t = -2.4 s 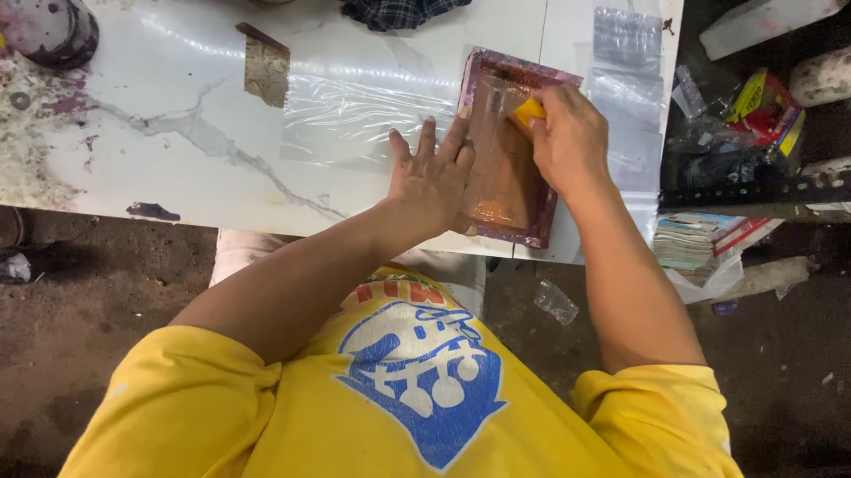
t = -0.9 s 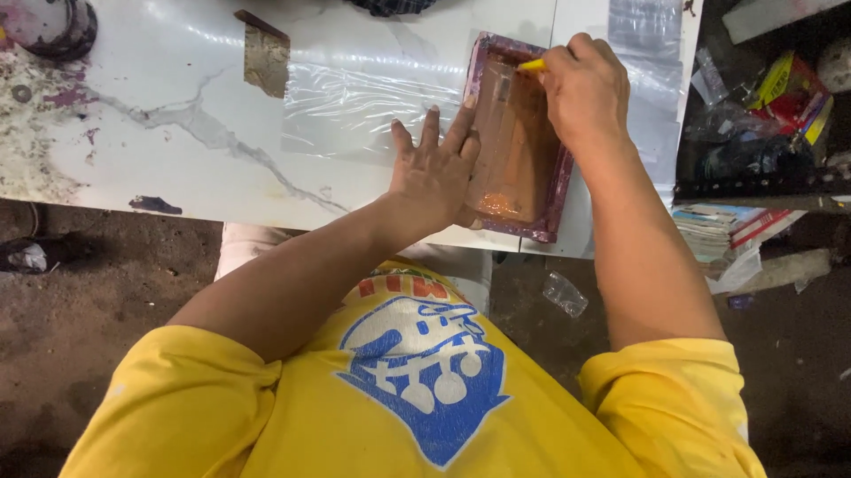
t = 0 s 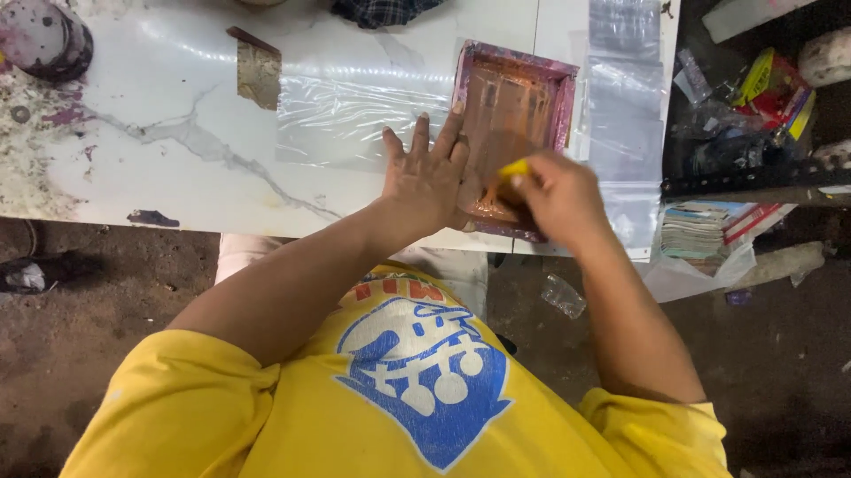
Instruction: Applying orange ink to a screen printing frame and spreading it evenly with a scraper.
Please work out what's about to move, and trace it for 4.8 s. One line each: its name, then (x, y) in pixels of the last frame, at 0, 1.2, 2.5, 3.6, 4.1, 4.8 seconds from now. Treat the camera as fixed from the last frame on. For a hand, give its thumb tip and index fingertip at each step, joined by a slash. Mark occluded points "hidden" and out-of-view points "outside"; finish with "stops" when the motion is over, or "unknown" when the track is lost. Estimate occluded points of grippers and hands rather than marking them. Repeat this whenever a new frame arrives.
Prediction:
yellow scraper: (513, 170) (499, 105) (475, 193) (520, 85) (522, 80) (515, 159)
right hand: (514, 184)/(519, 177) (509, 107)/(505, 97) (498, 193)/(478, 190) (531, 88)/(529, 84) (528, 87)/(529, 66) (531, 163)/(524, 160)

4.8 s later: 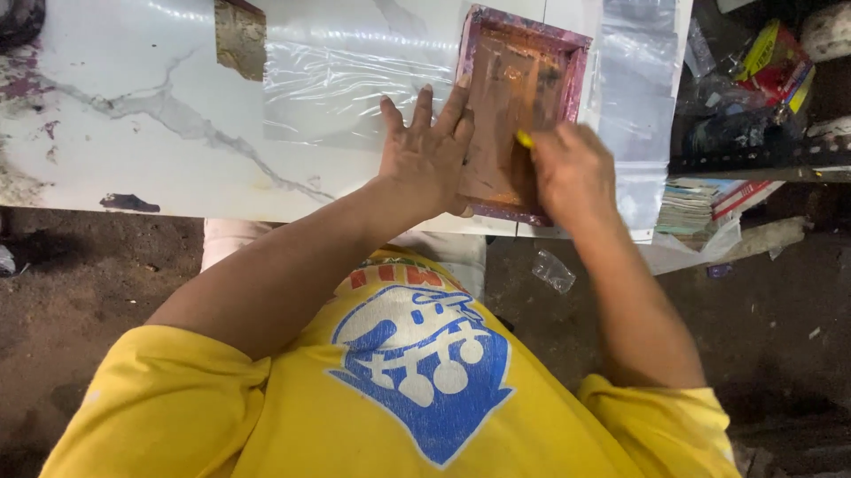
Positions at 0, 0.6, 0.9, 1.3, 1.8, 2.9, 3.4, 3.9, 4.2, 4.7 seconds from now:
yellow scraper: (525, 139) (503, 187) (500, 186) (494, 191) (515, 149) (518, 54) (500, 192) (539, 51) (517, 120) (533, 128)
right hand: (541, 144)/(534, 140) (517, 194)/(513, 192) (510, 193)/(511, 192) (513, 195)/(515, 199) (521, 153)/(519, 137) (539, 61)/(520, 52) (516, 195)/(522, 204) (558, 58)/(544, 45) (534, 123)/(517, 93) (540, 138)/(539, 119)

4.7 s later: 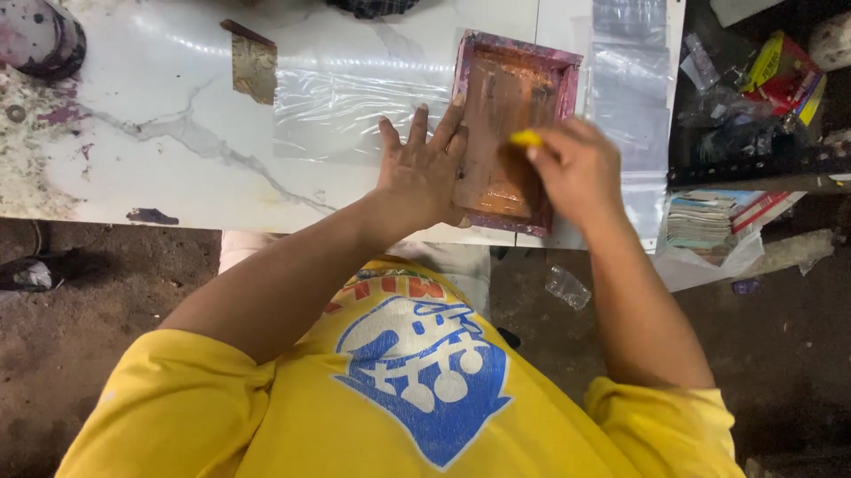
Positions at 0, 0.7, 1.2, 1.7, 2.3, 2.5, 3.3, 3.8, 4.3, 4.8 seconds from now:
yellow scraper: (525, 139) (516, 113) (525, 163) (512, 67) (489, 222) (510, 230) (436, 178) stops
left hand: (469, 225)/(464, 129) (469, 223)/(463, 127) (466, 223)/(464, 132) (466, 225)/(462, 131) (466, 224)/(462, 131) (464, 222)/(461, 131) (356, 205)/(328, 122) (356, 196)/(335, 129) (355, 193)/(333, 131) (357, 187)/(331, 125)
right hand: (532, 149)/(531, 131) (520, 114)/(511, 110) (519, 165)/(519, 152) (523, 81)/(519, 76) (499, 222)/(504, 225) (502, 232)/(495, 220) (575, 213)/(585, 197) (588, 211)/(579, 190) (586, 213)/(577, 191) (548, 202)/(563, 190)

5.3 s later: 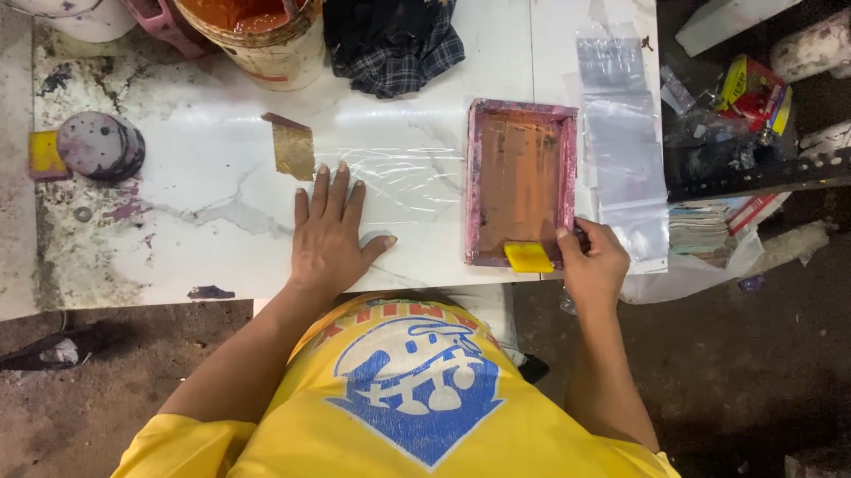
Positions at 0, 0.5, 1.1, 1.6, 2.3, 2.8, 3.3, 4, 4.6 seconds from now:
pink wooden screen printing frame: (521, 185) (522, 186) (525, 184) (620, 153) (468, 187) (461, 202) (457, 198) (462, 190) (465, 187)
left hand: (392, 239)/(361, 187) (391, 236)/(355, 185) (390, 236)/(354, 185) (386, 239)/(353, 186) (416, 251)/(404, 226) (399, 242)/(400, 232) (398, 238)/(395, 222) (406, 232)/(405, 211) (408, 230)/(404, 209)
right hand: (563, 231)/(574, 223) (561, 230)/(567, 224) (566, 230)/(569, 226) (642, 230)/(640, 223) (520, 243)/(526, 238) (522, 255)/(515, 247) (517, 251)/(513, 243) (524, 239)/(516, 230) (521, 236)/(516, 228)

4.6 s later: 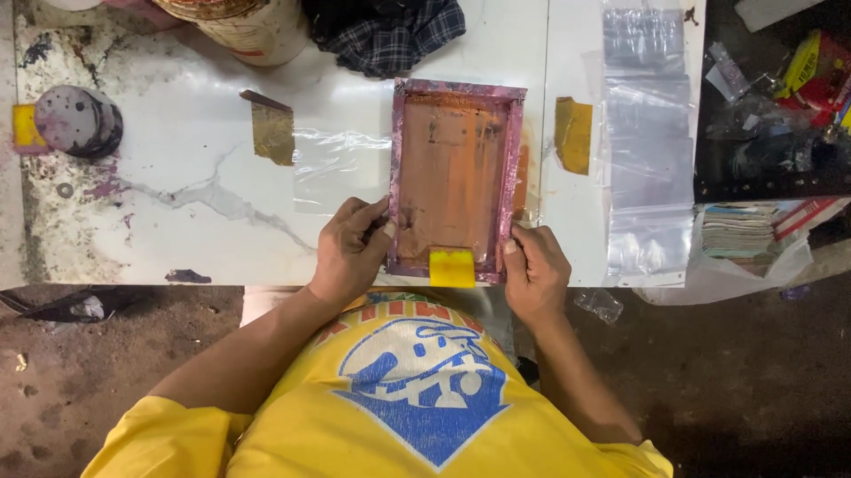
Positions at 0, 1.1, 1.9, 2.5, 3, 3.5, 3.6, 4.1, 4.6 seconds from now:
right hand: (511, 240)/(508, 230) (511, 234)/(507, 224) (502, 240)/(509, 217) (496, 239)/(511, 216) (493, 240)/(510, 216) stops

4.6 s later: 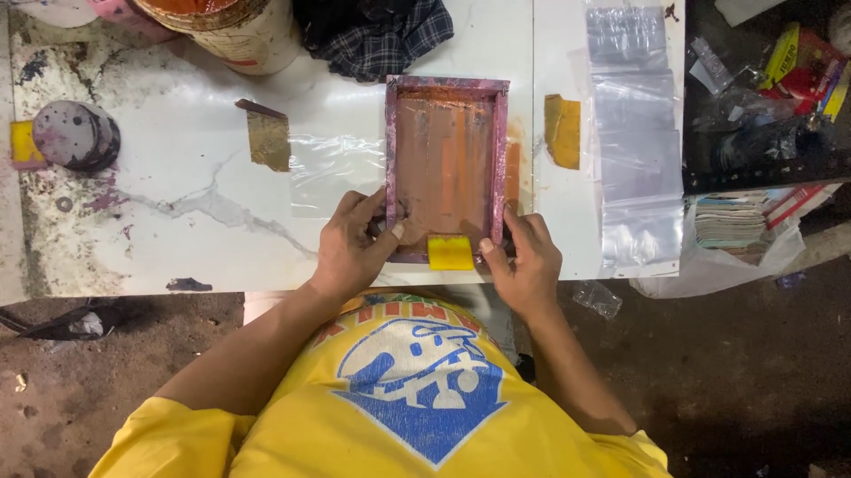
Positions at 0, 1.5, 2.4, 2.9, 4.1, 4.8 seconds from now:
yellow scraper: (449, 252) (449, 252) (444, 256) (441, 228) stops
left hand: (397, 226)/(383, 191) (379, 240)/(369, 204) (407, 227)/(393, 182) (423, 259)/(392, 184) (410, 231)/(377, 160) (422, 238)/(398, 173)
right hand: (486, 239)/(505, 210) (523, 235)/(526, 215) (439, 271)/(442, 244) (443, 231)/(442, 224) (447, 238)/(452, 239) (448, 241)/(449, 239)

